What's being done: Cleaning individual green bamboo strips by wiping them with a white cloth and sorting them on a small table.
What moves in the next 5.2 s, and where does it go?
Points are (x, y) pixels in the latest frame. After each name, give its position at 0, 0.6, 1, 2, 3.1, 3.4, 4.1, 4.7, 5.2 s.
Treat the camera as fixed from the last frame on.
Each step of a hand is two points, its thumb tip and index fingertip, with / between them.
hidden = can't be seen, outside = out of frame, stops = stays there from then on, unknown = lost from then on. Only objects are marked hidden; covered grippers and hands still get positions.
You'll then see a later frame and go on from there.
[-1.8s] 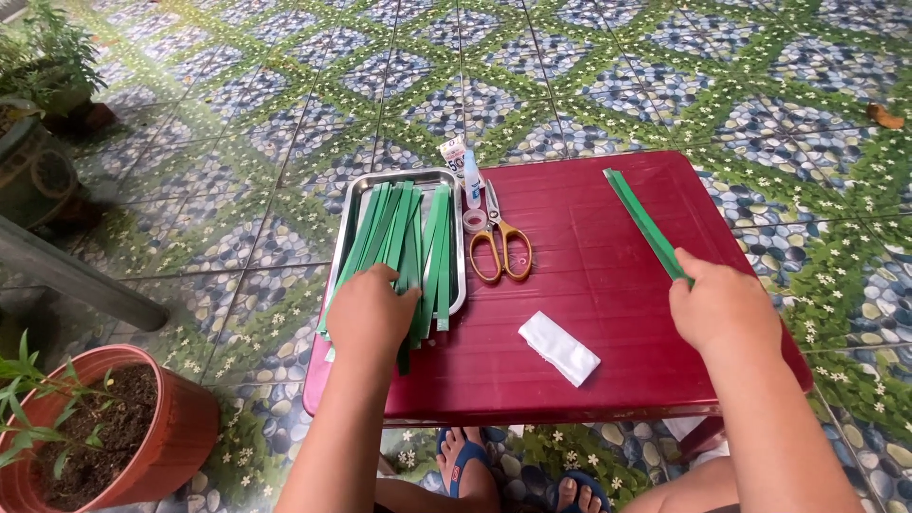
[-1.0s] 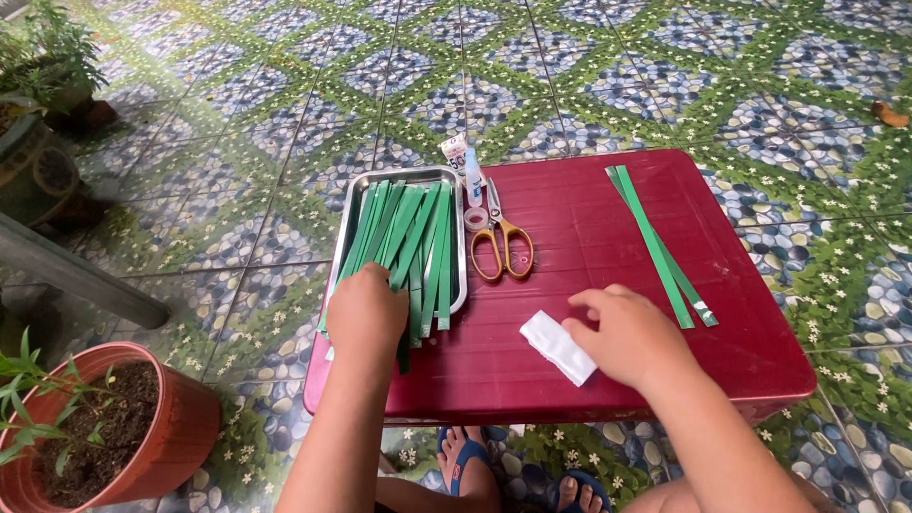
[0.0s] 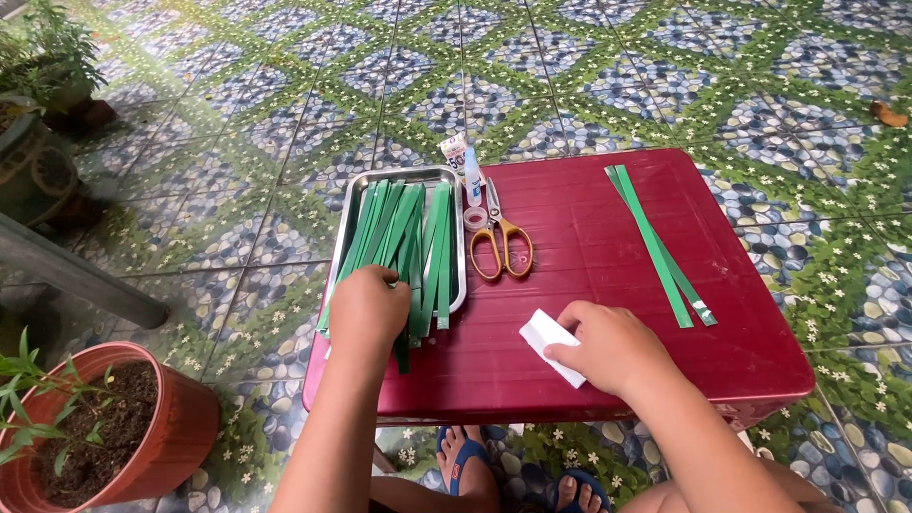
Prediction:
white cloth: (550, 346) (555, 307) (544, 313) (649, 253) (665, 242) (662, 245) (577, 274) (704, 233) (543, 304)
green bamboo strip: hidden (541, 222) (608, 255) (664, 245) (682, 231) (680, 235) (662, 238) (595, 262) (642, 263)
small glue bottle: (472, 175) (472, 175) (472, 175) (538, 190) (472, 169) stops
left hand: (398, 288)/(394, 281) (494, 288)/(507, 284) (522, 314)/(539, 317) (519, 179)/(528, 183) (486, 181)/(468, 166) (490, 186)/(462, 156) (542, 289)/(547, 286) (486, 286)/(478, 313) (527, 302)/(528, 304)
right hand: (552, 354)/(561, 327) (560, 304)/(557, 299) (540, 303)/(549, 322) (661, 231)/(664, 265) (672, 217)/(678, 239) (668, 220)/(675, 240) (579, 260)/(589, 277) (717, 216)/(710, 223) (541, 288)/(561, 310)

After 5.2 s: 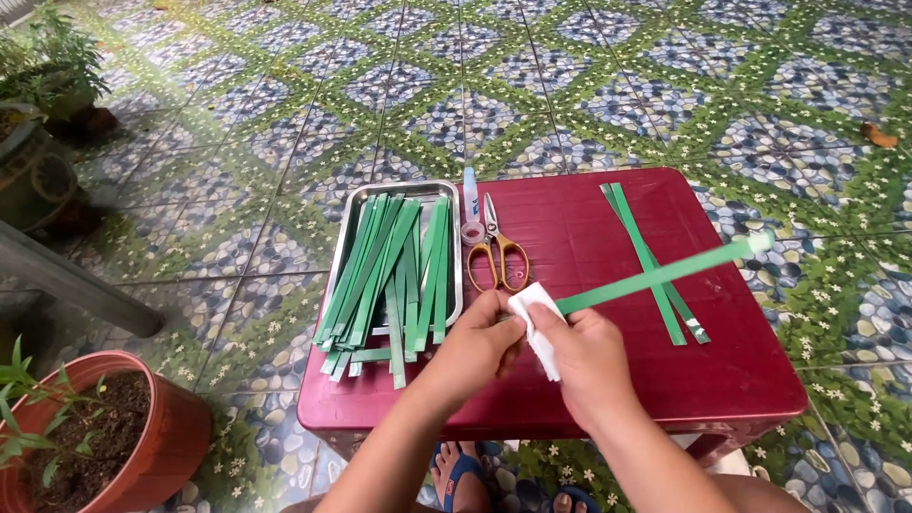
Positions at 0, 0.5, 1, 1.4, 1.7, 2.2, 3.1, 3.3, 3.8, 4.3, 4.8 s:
white cloth: (537, 322) (679, 261) (538, 322) (536, 329) (559, 313) (664, 267) (680, 261) (631, 278) (549, 336) (595, 350) (596, 356)
green bamboo strip: (634, 284) (601, 276) (639, 289) (654, 298) (636, 293) (601, 272) (585, 267) (594, 275) (617, 288) (576, 250) (605, 266)
left hand: (521, 320)/(521, 322) (477, 300)/(481, 303) (523, 317)/(523, 322) (515, 307)/(523, 303) (509, 311)/(516, 299) (478, 290)/(483, 279) (454, 283)/(461, 275) (465, 292)/(468, 281) (527, 356)/(529, 312) (491, 303)/(509, 300) (532, 339)/(549, 340)
right hand: (535, 306)/(554, 328) (685, 243)/(688, 258) (534, 303)/(533, 329) (535, 309)/(536, 329) (560, 294)/(563, 308) (671, 250)/(679, 277) (681, 242)/(680, 246) (640, 260)/(648, 283) (545, 315)/(547, 323) (583, 323)/(572, 316) (567, 290)/(566, 301)

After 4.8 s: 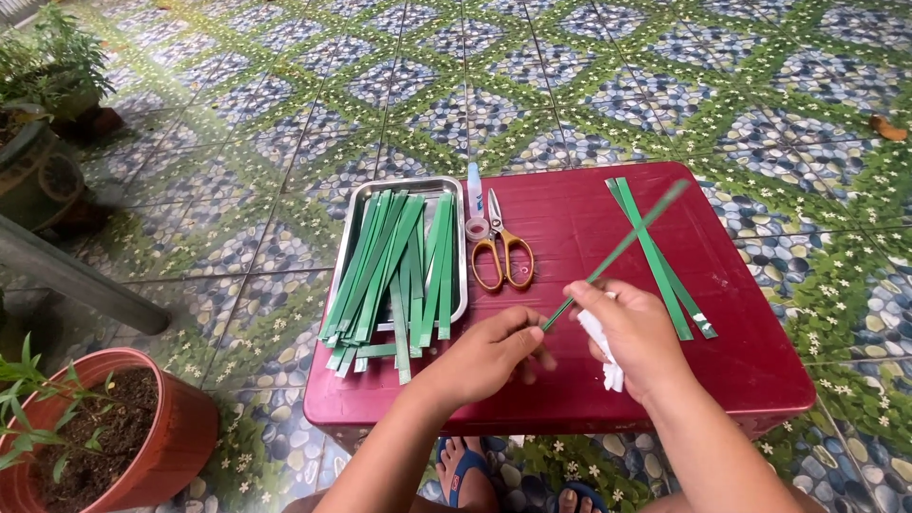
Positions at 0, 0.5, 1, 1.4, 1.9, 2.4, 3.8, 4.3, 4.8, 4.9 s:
white cloth: (601, 349) (581, 358) (583, 357) (580, 358) (580, 357) (584, 356) (572, 365) (559, 367) (549, 366) (549, 365)
green bamboo strip: (610, 259) (547, 321) (547, 324) (545, 325) (544, 325) (544, 323) (535, 336) (531, 353) (522, 375) (526, 380)
left hand: (538, 333)/(554, 334) (546, 343)/(539, 313) (543, 343)/(539, 311) (540, 338)/(537, 311) (541, 336)/(537, 313) (534, 333)/(534, 313) (530, 319)/(524, 327) (531, 321)/(529, 325) (489, 275)/(502, 273) (487, 275)/(504, 272)
right hand: (572, 284)/(571, 295) (540, 311)/(542, 328) (542, 307)/(544, 321) (545, 310)/(546, 324) (541, 309)/(545, 324) (547, 309)/(552, 324) (534, 329)/(540, 338) (527, 354)/(537, 357) (522, 378)/(532, 378) (521, 380)/(533, 379)

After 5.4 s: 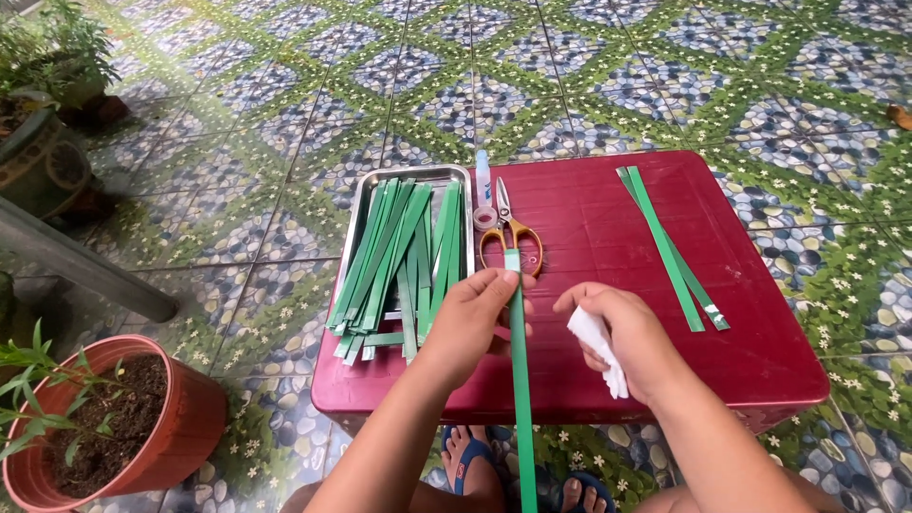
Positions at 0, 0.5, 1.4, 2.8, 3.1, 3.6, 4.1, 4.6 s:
white cloth: (597, 346) (592, 344) (598, 320) (596, 309) (588, 317) (576, 331) (614, 301) (629, 336)
green bamboo strip: (522, 382) (495, 376) (503, 373) (495, 365) (497, 366) (505, 355) (502, 355) (508, 361)
left hand: (512, 273)/(531, 281) (521, 288)/(547, 293) (546, 323)/(562, 323) (547, 328)/(547, 307) (542, 312)/(549, 338) (541, 318)/(554, 332) (543, 317)/(556, 333) (542, 295)/(559, 301)
right hand: (580, 304)/(556, 308) (566, 294)/(559, 275) (603, 314)/(595, 264) (591, 279)/(606, 269) (580, 282)/(591, 271) (559, 305)/(580, 293) (608, 269)/(628, 264) (625, 309)/(611, 286)

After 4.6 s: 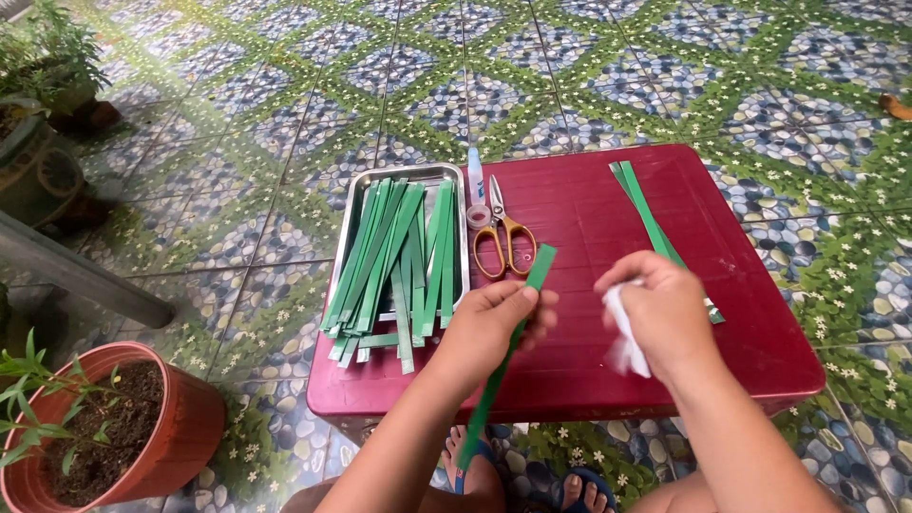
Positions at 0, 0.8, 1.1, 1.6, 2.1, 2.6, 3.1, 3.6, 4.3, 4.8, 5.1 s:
white cloth: (624, 331) (566, 384) (561, 387) (562, 379) (567, 378) (577, 387) (590, 393) (582, 389) (578, 389) stops
green bamboo strip: (503, 359) (546, 380) (544, 386) (554, 384) (555, 380) (551, 380) (560, 377) (557, 380) (557, 384) stops
left hand: (536, 292)/(553, 297) (490, 272)/(502, 272) (496, 271)/(501, 283) (493, 264)/(507, 279) (501, 276)/(507, 273) (486, 267)/(511, 265) (506, 268)/(515, 264) (498, 271)/(507, 275) (517, 271)/(511, 292) (513, 269)/(521, 283) (503, 257)/(522, 280)
right hand: (620, 304)/(605, 281) (522, 352)/(526, 370) (521, 356)/(522, 373) (526, 348)/(528, 367) (529, 346)/(533, 362) (527, 347)/(533, 366) (542, 330)/(527, 356) (530, 336)/(515, 354) (530, 343)/(518, 363) stops

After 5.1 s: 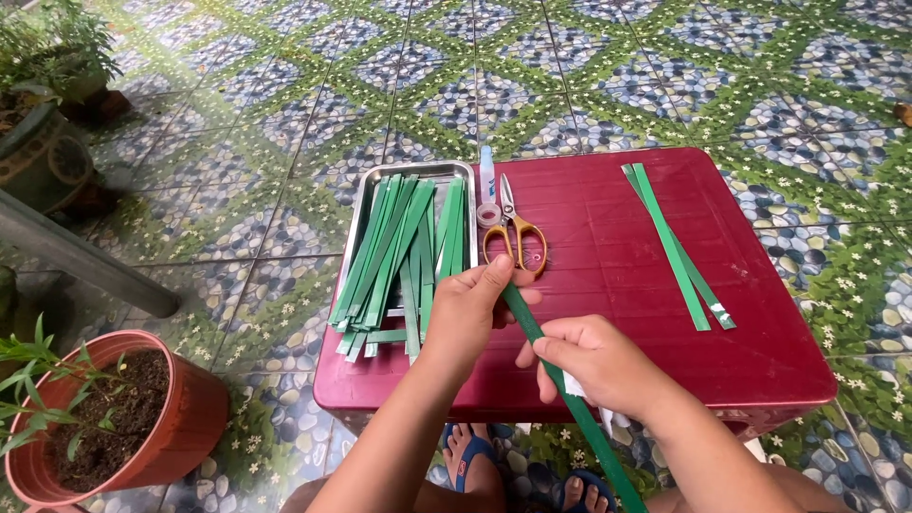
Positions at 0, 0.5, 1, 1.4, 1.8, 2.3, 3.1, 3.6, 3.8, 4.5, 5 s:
white cloth: (581, 389) (600, 391) (597, 390) (597, 394) (577, 390) (632, 339) (593, 399) (584, 315) (576, 332) (616, 304) (577, 344)
green bamboo strip: (569, 389) (573, 377) (572, 374) (568, 377) (555, 391) (614, 272) (545, 376) (489, 384) (495, 396) (498, 374) (495, 377)
left hand: (514, 256)/(533, 279) (498, 259)/(528, 254) (517, 267)/(543, 276) (517, 266)/(523, 274) (507, 258)/(517, 289) (487, 252)/(537, 291) (542, 273)/(545, 300) (530, 310)/(545, 321) (548, 345)/(552, 365) (536, 333)/(568, 342) (532, 331)/(552, 333)
right hand: (536, 345)/(525, 366) (546, 335)/(533, 365) (550, 329)/(534, 358) (543, 328)/(528, 357) (531, 349)/(521, 372) (650, 247)/(635, 239) (532, 340)/(525, 356) (586, 301)/(597, 257) (560, 314)/(575, 276) (610, 270)/(634, 260) (559, 316)/(576, 294)

